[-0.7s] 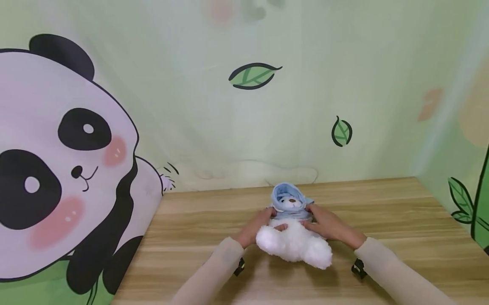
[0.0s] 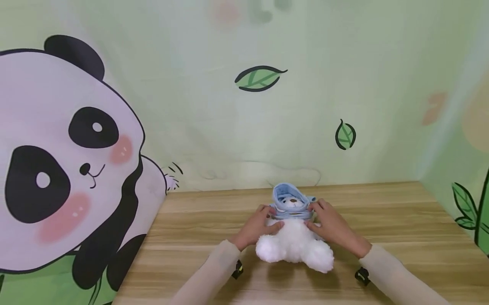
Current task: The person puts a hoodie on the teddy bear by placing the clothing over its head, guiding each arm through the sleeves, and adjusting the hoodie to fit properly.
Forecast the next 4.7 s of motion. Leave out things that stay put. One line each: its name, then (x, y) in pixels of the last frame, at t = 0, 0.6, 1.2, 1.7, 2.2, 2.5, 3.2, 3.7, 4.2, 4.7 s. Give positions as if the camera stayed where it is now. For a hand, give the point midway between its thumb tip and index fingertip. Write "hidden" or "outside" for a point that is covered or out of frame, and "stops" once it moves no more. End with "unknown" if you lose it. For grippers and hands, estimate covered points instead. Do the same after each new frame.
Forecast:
white plush teddy bear: (293, 235) (294, 235) (290, 231) (281, 226) (283, 228) (286, 229) (289, 231) (288, 233) stops
light blue toy hoodie: (291, 202) (293, 200) (292, 196) (302, 195) (297, 192) (296, 197) (305, 211) (305, 210) (305, 211) (306, 215)
left hand: (273, 214) (271, 216) (270, 213) (264, 206) (269, 204) (271, 206) (271, 212) (254, 190) (265, 197) (268, 202)
right hand: (299, 213) (296, 216) (290, 214) (287, 207) (288, 201) (293, 204) (305, 221) (297, 190) (287, 196) (288, 201)

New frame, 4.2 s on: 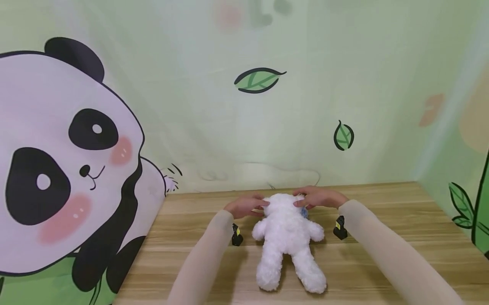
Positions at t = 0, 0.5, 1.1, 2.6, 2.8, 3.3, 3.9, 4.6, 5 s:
white plush teddy bear: (288, 233) (289, 236) (289, 239) (292, 245) stops
light blue toy hoodie: (304, 212) (306, 216) (305, 218) (306, 222) stops
left hand: (264, 197) (268, 203) (270, 205) (274, 211) stops
right hand: (286, 196) (288, 202) (287, 204) (289, 210) stops

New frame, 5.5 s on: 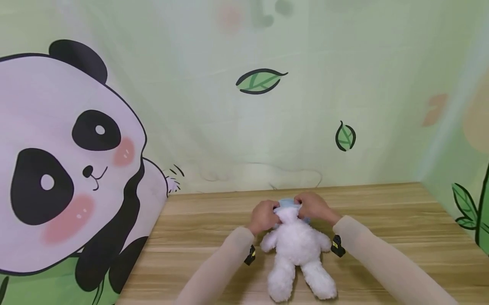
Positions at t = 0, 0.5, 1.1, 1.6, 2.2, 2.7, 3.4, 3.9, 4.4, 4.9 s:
light blue toy hoodie: (288, 203) (291, 201) (286, 204) (288, 204) (290, 203) (289, 203) (288, 208) (288, 212) (288, 215) (289, 218)
left hand: (273, 212) (273, 207) (272, 209) (274, 205) (275, 202) (280, 213) (281, 224) (280, 230) (278, 231) (277, 233)
right hand: (294, 207) (292, 202) (288, 206) (291, 203) (293, 204) (292, 209) (292, 222) (292, 228) (294, 229) (294, 232)

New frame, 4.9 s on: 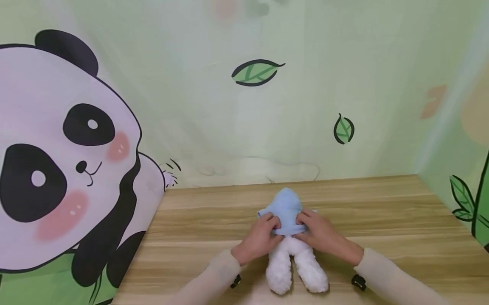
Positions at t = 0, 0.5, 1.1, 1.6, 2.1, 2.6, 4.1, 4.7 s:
left hand: (275, 227) (275, 225) (272, 225) (273, 223) (277, 220) (278, 219) (279, 197) (280, 199)
right hand: (291, 225) (293, 225) (296, 224) (292, 224) (289, 219) (288, 219) (286, 197) (285, 199)

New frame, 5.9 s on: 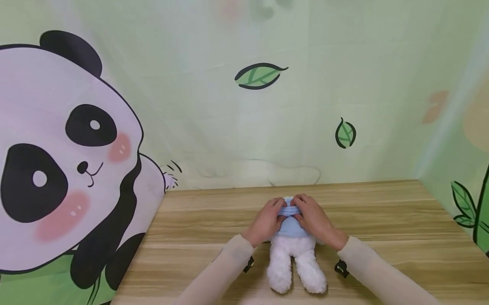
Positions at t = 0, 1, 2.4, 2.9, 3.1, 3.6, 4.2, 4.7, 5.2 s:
left hand: (280, 207) (280, 205) (278, 211) (279, 223) (278, 224) (275, 222) (276, 224) (274, 227) (277, 232)
right hand: (287, 206) (285, 206) (289, 210) (287, 220) (288, 223) (293, 222) (292, 221) (293, 225) (292, 232)

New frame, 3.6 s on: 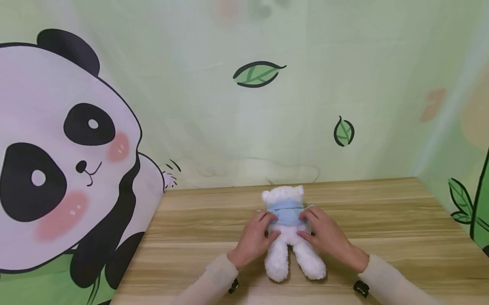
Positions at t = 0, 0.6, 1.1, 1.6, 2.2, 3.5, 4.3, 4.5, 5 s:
white plush teddy bear: (289, 231) (289, 230) (289, 232) (290, 232) (290, 229) (285, 226) (286, 222) (285, 222) (282, 215)
light blue toy hoodie: (287, 213) (287, 214) (286, 217) (289, 218) (288, 212) (280, 207) (285, 198) (282, 198) (291, 192)
left hand: (274, 220) (275, 222) (274, 225) (276, 230) (274, 222) (259, 216) (268, 208) (268, 209) (267, 198)
right hand: (292, 220) (291, 219) (292, 223) (291, 229) (292, 221) (282, 205) (290, 198) (286, 198) (289, 191)

